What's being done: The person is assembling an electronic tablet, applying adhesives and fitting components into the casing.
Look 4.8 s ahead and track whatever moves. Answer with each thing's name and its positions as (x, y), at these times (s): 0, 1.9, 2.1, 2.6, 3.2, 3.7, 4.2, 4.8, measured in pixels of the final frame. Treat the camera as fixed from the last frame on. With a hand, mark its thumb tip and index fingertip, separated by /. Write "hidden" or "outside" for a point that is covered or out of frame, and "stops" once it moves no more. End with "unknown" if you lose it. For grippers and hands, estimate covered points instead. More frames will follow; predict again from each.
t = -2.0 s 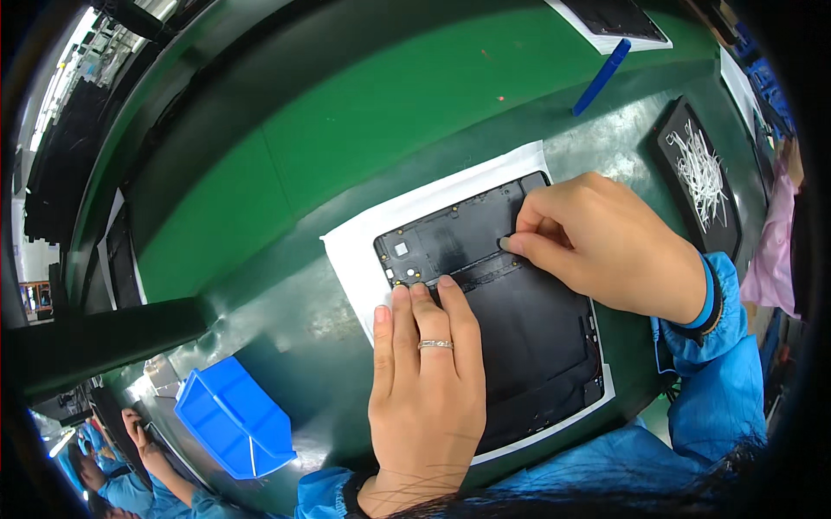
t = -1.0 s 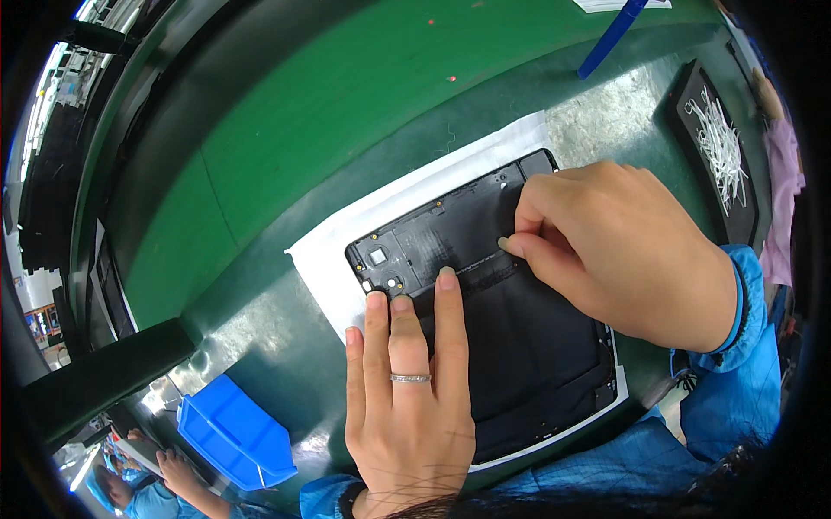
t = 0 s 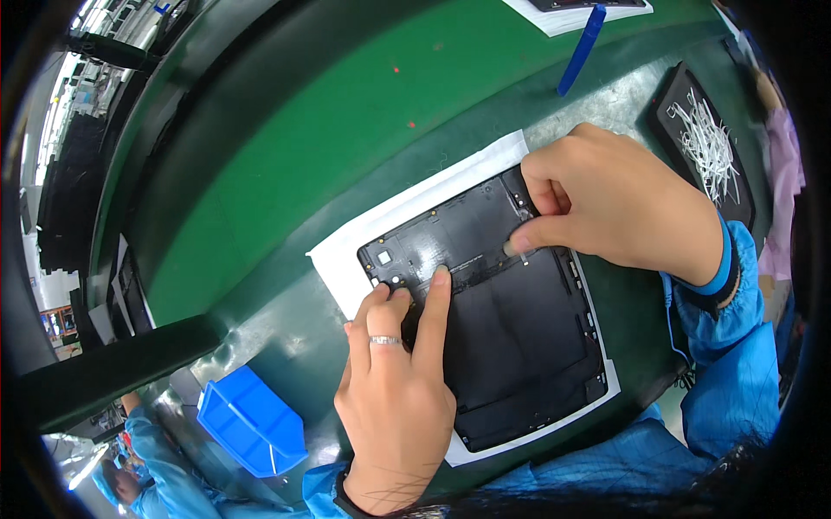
black tablet casing: (584, 4) outside outside (487, 63) (525, 331) (525, 331) (525, 331) (530, 304)
white protective sheet: (556, 25) outside (426, 10) (357, 171) (387, 299) (387, 299) (387, 299) (381, 284)
blue plastic pry tool: (582, 51) (576, 52) (607, 13) hidden (439, 219) (526, 340) (695, 278) (543, 121)
left hand: (411, 349)/(437, 284) (475, 67)/(466, 56) (460, 52)/(447, 57) (462, 166)/(437, 136) (550, 432)/(564, 393) (488, 367)/(472, 323) (489, 375)/(473, 330) (531, 353)/(503, 252)
right hand: (525, 240)/(577, 208) (584, 47)/(597, 53) (616, 12)/(620, 23) unknown

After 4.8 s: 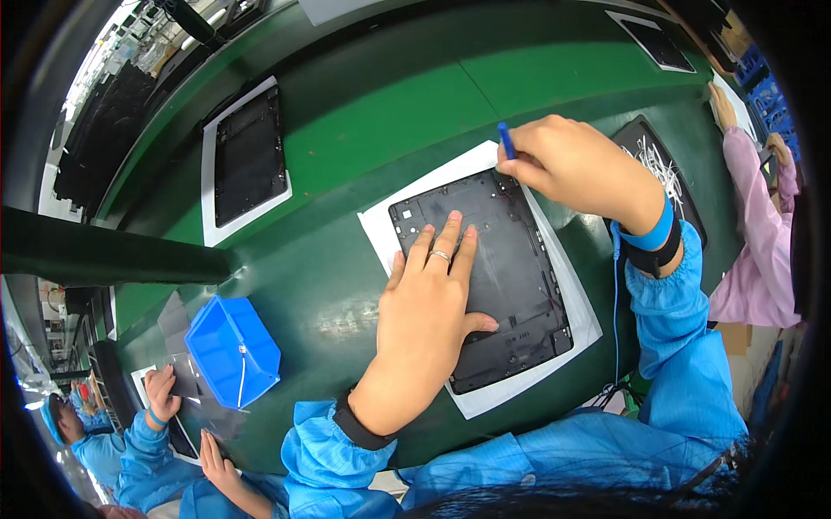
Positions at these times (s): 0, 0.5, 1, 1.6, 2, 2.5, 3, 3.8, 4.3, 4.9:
blue plastic pry tool: (508, 145) (527, 161) (548, 227) (565, 251) (564, 267) (559, 316) (556, 320) (536, 95) stops
left hand: (486, 325)/(470, 233) (486, 327)/(470, 236) (483, 327)/(469, 237) (481, 326)/(466, 237) (472, 324)/(467, 236) (479, 326)/(466, 237) (480, 326)/(468, 237) (239, 347)/(221, 340) (258, 319)/(248, 308) (378, 294)/(352, 256)
right hand: (507, 170)/(520, 161) (531, 181)/(520, 182) (555, 244)/(542, 239) (576, 280)/(567, 273) (589, 296)/(578, 289) (583, 342)/(573, 327) (583, 340)/(581, 332) (528, 106)/(537, 114) (537, 239)/(565, 237) (449, 270)/(428, 254)

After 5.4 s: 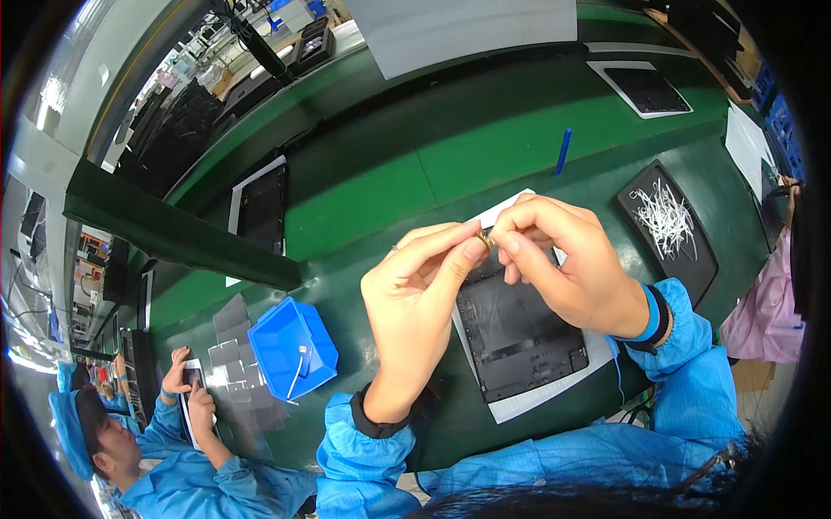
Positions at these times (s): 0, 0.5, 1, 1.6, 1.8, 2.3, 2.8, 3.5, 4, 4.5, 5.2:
thin flex cable with gold connector: (487, 243) (481, 285) (517, 285) (534, 276) (538, 291) (496, 269) (529, 310) (477, 268) (481, 272) (494, 267) (500, 272)
white adhesive backing strip: hidden (483, 283) (518, 287) (538, 277) (566, 257) (618, 215) hidden hidden hidden hidden hidden
left hand: (474, 248)/(469, 220) (469, 237)/(475, 232) (512, 253)/(518, 241) (508, 272)/(509, 263) (529, 297)/(529, 281) (475, 272)/(477, 259) (496, 310)/(503, 301) (445, 312)/(454, 291) (460, 328)/(467, 288) (475, 323)/(470, 286) (512, 330)/(485, 280)
right hand: (499, 244)/(493, 238) (598, 205)/(590, 211) (589, 241)/(595, 245) (610, 283)/(614, 282) (546, 311)/(551, 309) (643, 245)/(642, 242) (600, 278)/(591, 264) (483, 260)/(495, 260) (485, 267)/(497, 266) (523, 256)/(531, 259) (528, 263)/(541, 261)

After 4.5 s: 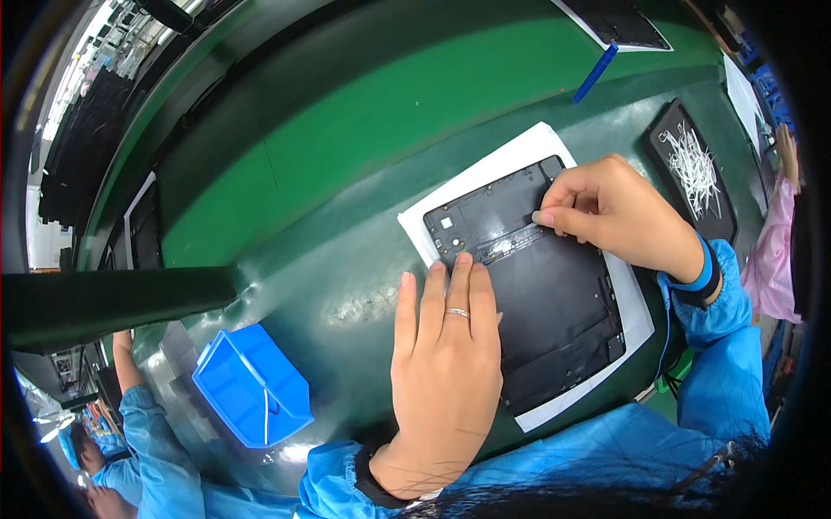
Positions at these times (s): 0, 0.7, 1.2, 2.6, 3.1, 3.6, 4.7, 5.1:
black tablet casing: (530, 283) (530, 283) (530, 283) (530, 283) (530, 283) (530, 283) (542, 288) (313, 115)
white protective sheet: (415, 231) (415, 231) (415, 231) (415, 231) (415, 231) (415, 231) (429, 250) (229, 92)
thin flex cable with gold connector: (504, 237) (510, 241) (511, 252) (513, 245) (514, 244) (520, 249) (495, 236) hidden
left hand: (485, 317)/(475, 270) (531, 316)/(491, 255) (528, 333)/(476, 264) (527, 309)/(494, 258) (531, 320)/(495, 260) (530, 336)/(505, 277) (482, 333)/(452, 327) (251, 134)/(237, 133)
right hand: (545, 219)/(552, 221) (549, 227)/(565, 223) (553, 232)/(567, 222) (555, 232)/(569, 222) (554, 233)/(568, 223) (559, 224)/(600, 222) (578, 239)/(618, 256) (590, 248)/(603, 241)

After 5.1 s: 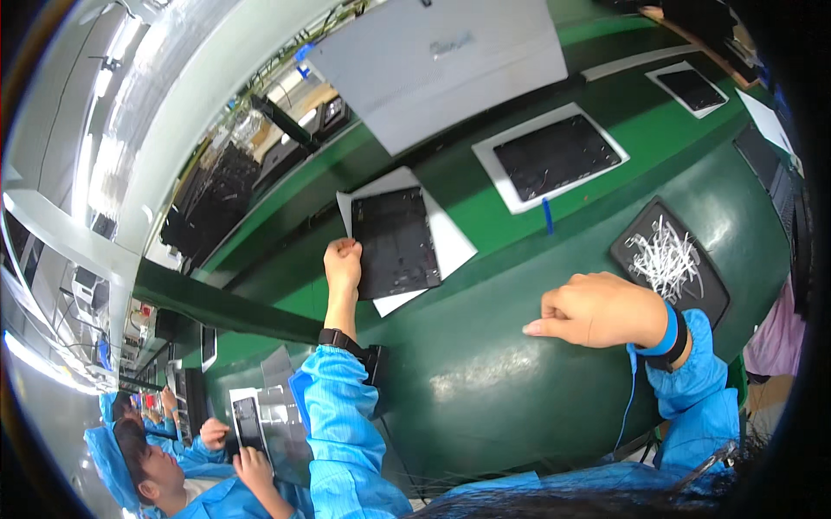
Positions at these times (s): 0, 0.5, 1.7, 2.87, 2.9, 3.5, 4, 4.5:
black tablet casing: (395, 243) (351, 279) stops
white protective sheet: (345, 211) (329, 244) stops
black tablet casing: (556, 156) (556, 156) (525, 164) (526, 365) stops
white protective sheet: (495, 171) (495, 171) (454, 172) (452, 326) stops
blue plastic pry tool: (547, 215) (547, 215) (549, 197) (486, 292) (484, 296) (494, 405) (560, 280) (539, 283)
left hand: (359, 243)/(350, 239) (498, 217)/(494, 211) (465, 206)/(462, 205) (511, 467)/(520, 441) (511, 459)/(515, 423) (494, 389)/(498, 355) (501, 397)/(504, 348) (514, 394)/(520, 331)
right hand: (532, 330)/(564, 328) (553, 265)/(565, 250) (539, 239)/(547, 210) (491, 300)/(491, 290) (487, 304)/(487, 295) (503, 428)/(495, 412) (579, 268)/(577, 268) (561, 292)/(565, 279)

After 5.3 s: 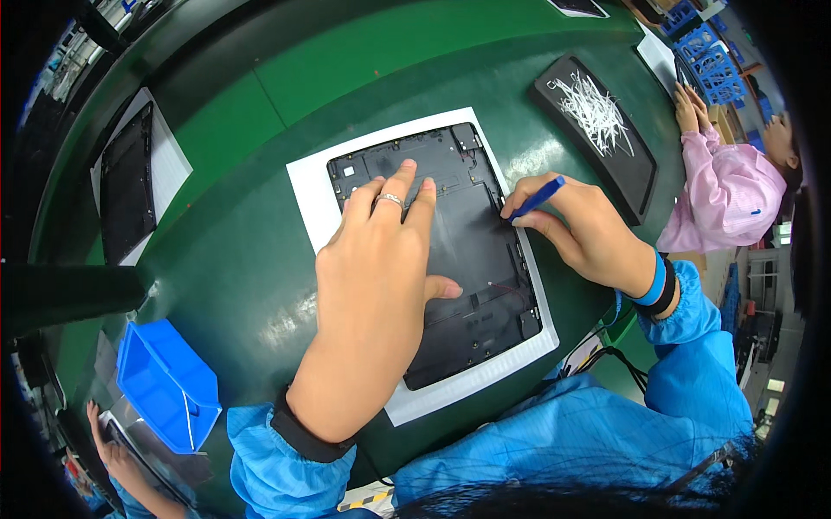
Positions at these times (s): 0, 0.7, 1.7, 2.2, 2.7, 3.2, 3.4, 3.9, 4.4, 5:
blue plastic pry tool: (535, 200) (565, 302) (496, 39) (484, 42) stops
thin flex cable with gold connector: (188, 422) (188, 422) (188, 422) (173, 353) (226, 364) (417, 372) (430, 362) (457, 227) (390, 250) (475, 257)
left hand: (435, 284)/(425, 193) (438, 282)/(424, 192) (373, 310)/(341, 311) (175, 352)/(164, 357) (159, 349)/(148, 344) (394, 298)/(385, 233) (412, 279)/(404, 220) (439, 227)/(449, 194) (343, 191)/(347, 168) (462, 273)/(450, 246)
right hand: (522, 226)/(519, 208) (550, 311)/(541, 302) (484, 60)/(480, 47) (495, 175)/(527, 186) (502, 174)/(511, 173) (454, 278)/(439, 269) (466, 268)/(455, 262) (470, 227)/(450, 234) (601, 103)/(600, 105) (493, 277)/(492, 257)

